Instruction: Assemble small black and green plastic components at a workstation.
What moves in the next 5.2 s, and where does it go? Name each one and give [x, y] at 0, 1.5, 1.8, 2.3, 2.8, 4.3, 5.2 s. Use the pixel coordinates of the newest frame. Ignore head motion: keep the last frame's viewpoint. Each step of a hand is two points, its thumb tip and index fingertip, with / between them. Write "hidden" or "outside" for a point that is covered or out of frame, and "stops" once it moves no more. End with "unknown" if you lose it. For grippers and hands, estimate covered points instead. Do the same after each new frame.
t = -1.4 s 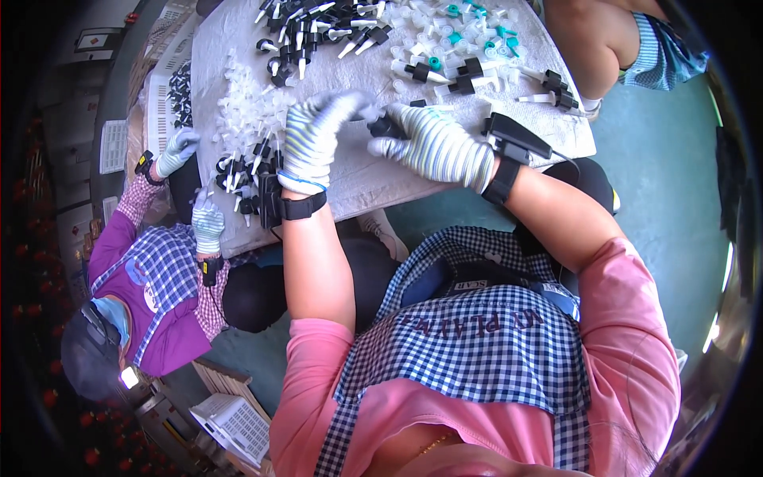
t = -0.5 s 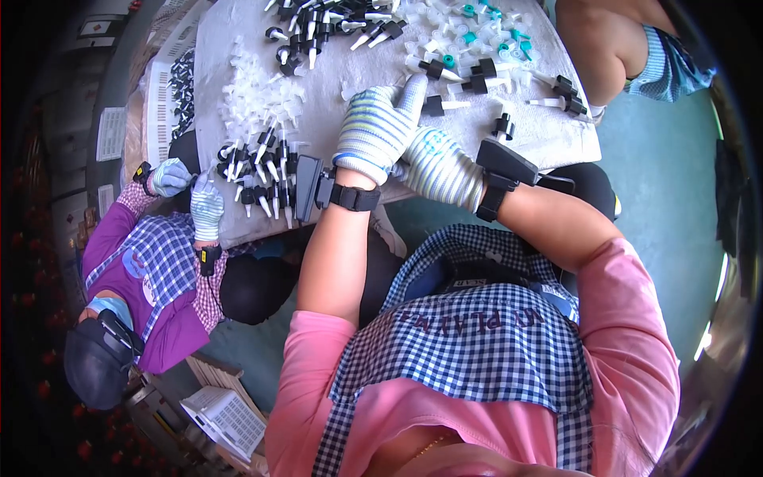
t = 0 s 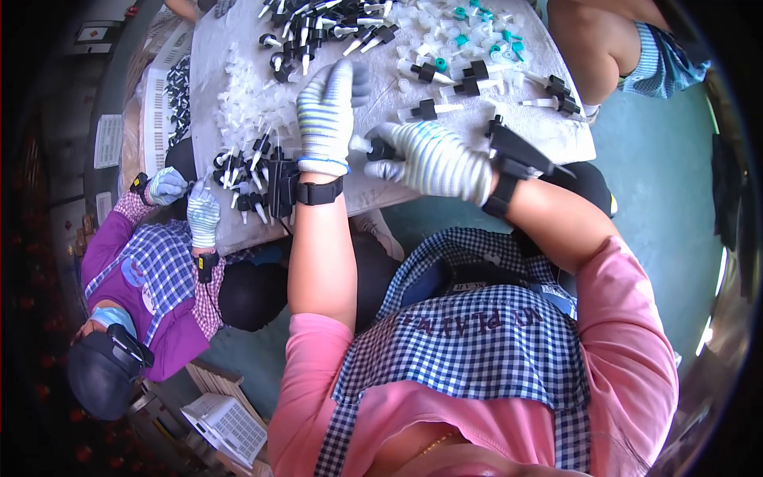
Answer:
black pump with white stem: [381, 149] [456, 54] [452, 53] [478, 83] hidden hidden hidden
black pump with white stem: [426, 110] [444, 108] [452, 103] [423, 114] [277, 259] hidden hidden
left hand: [350, 65]/[362, 69] [443, 127]/[438, 86] [443, 129]/[431, 95] [426, 140]/[407, 102] [297, 271]/[280, 248] [432, 192]/[363, 144] [401, 164]/[390, 137]
right hand: [372, 162]/[378, 141] [435, 60]/[455, 59] [427, 56]/[451, 61] [459, 96]/[465, 76] [472, 136]/[466, 129] [383, 172]/[364, 184] [375, 163]/[359, 162]

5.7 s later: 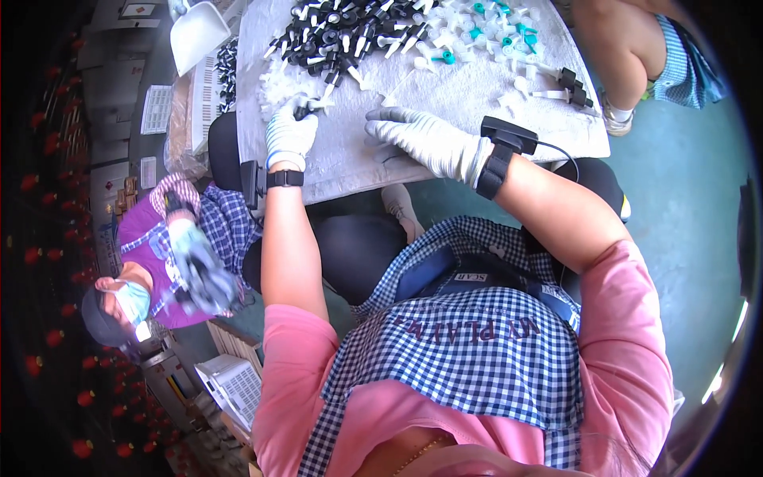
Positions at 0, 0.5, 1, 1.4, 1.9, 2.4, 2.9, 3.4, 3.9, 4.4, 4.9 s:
black pump with white stem: [304, 111] [319, 133] [296, 288] hidden hidden hidden hidden hidden hidden hidden hidden
bunch of black pumps: hidden hidden hidden hidden hidden hidden hidden [403, 95] [410, 83] [393, 103] [392, 106]
left hand: [312, 112]/[306, 103] [323, 129]/[315, 126] [309, 291]/[308, 278] [320, 398]/[327, 398] [289, 356]/[292, 356] [293, 227]/[283, 214] [346, 86]/[334, 73] [392, 93]/[392, 73] [388, 116]/[388, 93] [359, 89]/[365, 76] [365, 88]/[370, 78]
right hand: [369, 128]/[366, 123] [371, 133]/[366, 132] [380, 118]/[372, 112] [384, 120]/[376, 117] [391, 119]/[383, 114] [379, 130]/[373, 121] [379, 152]/[376, 146] [387, 113]/[389, 120] [397, 96]/[402, 90] [395, 120]/[405, 112] [392, 122]/[403, 117]

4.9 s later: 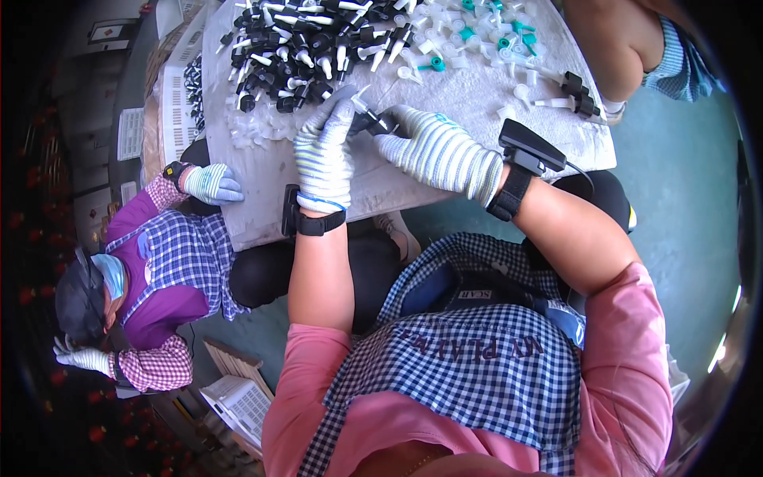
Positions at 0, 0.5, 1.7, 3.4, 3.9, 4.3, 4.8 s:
bunch of black pumps: [377, 123] [371, 131] hidden [400, 113] [398, 117] [393, 127] [390, 124]
left hand: [346, 104]/[351, 92] [298, 104]/[338, 89] [400, 118]/[387, 113] [358, 101]/[355, 84] [365, 114]/[386, 90] [360, 114]/[371, 87] [354, 117]/[363, 92]
right hand: [379, 142]/[390, 134] [377, 151]/[378, 125] [386, 179]/[379, 159] [403, 122]/[409, 106] [411, 127]/[413, 117] [396, 137]/[409, 127] [393, 140]/[404, 126]

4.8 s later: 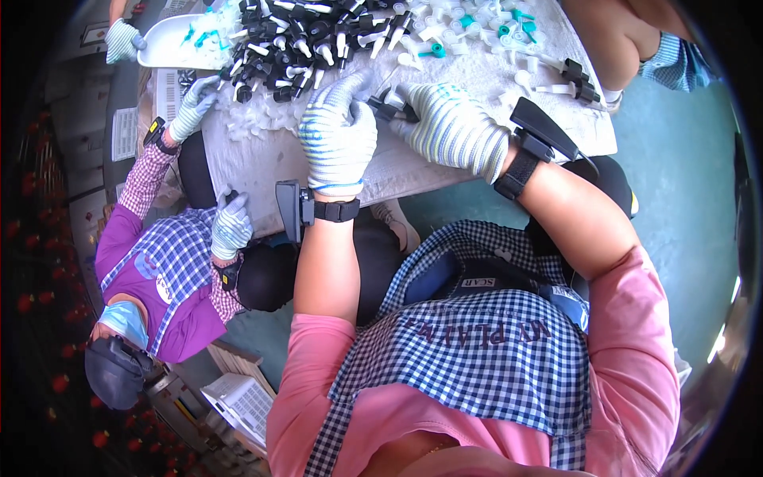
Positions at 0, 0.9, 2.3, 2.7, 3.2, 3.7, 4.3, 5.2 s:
bunch of black pumps: [391, 109] [397, 147] hidden hidden hidden hidden hidden hidden
left hand: [355, 102]/[364, 77] [381, 91]/[395, 93] [510, 112]/[534, 94] [466, 68]/[482, 46] [453, 57]/[464, 40] [407, 95]/[408, 72] [414, 89]/[423, 65] [301, 62]/[297, 52]
right hand: [394, 124]/[405, 111] [396, 161]/[378, 133] outside outside outside [438, 78]/[458, 62] [445, 88]/[455, 56] [393, 76]/[390, 61]

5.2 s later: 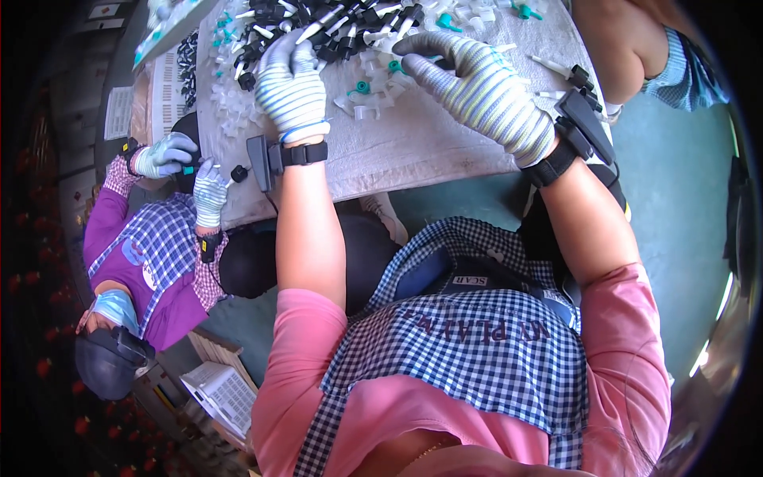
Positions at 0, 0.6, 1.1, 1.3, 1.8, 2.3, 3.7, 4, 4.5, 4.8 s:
handful of black pumps: hidden [436, 37] [420, 47] [410, 53] [389, 85] [390, 85] hidden hidden hidden hidden
left hand: [307, 44]/[304, 34] [366, 69]/[363, 60] [395, 107]/[391, 77] [387, 101]/[380, 83] [349, 69]/[346, 50] [355, 70]/[352, 53] [394, 99]/[409, 57] [435, 70]/[418, 69] [442, 86]/[424, 75] [417, 90]/[427, 54]
right hand: [407, 69]/[404, 53] [403, 44]/[393, 61] [409, 69]/[407, 72] [400, 78]/[405, 80] [391, 110]/[398, 104] [392, 107]/[400, 103] [393, 155]/[405, 128] [400, 135]/[404, 116] [399, 130]/[392, 114] [404, 131]/[395, 118]

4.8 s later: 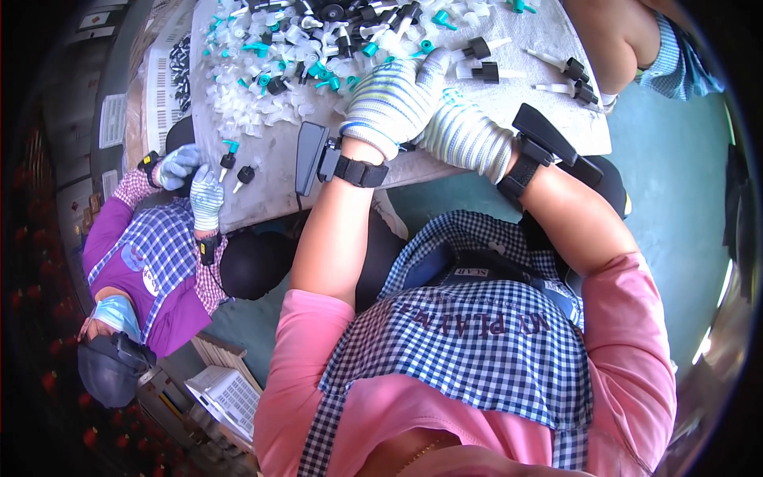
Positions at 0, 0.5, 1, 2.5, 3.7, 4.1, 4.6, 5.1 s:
black pump with white stem: [407, 145] [407, 145] [407, 145] [426, 101] [413, 101] [374, 122] hidden hidden
left hand: [416, 84]/[425, 49] [364, 51]/[359, 43] [359, 95]/[357, 84] [412, 123]/[399, 93] [385, 115]/[382, 104] [327, 61]/[362, 71] [405, 110]/[396, 93] [398, 107]/[413, 72]
right hand: [405, 125]/[395, 113] [392, 106]/[393, 73] [413, 84]/[417, 60] [433, 111]/[433, 89] [411, 117]/[411, 96] [374, 142]/[367, 119] [381, 159]/[374, 131] [389, 150]/[381, 135]

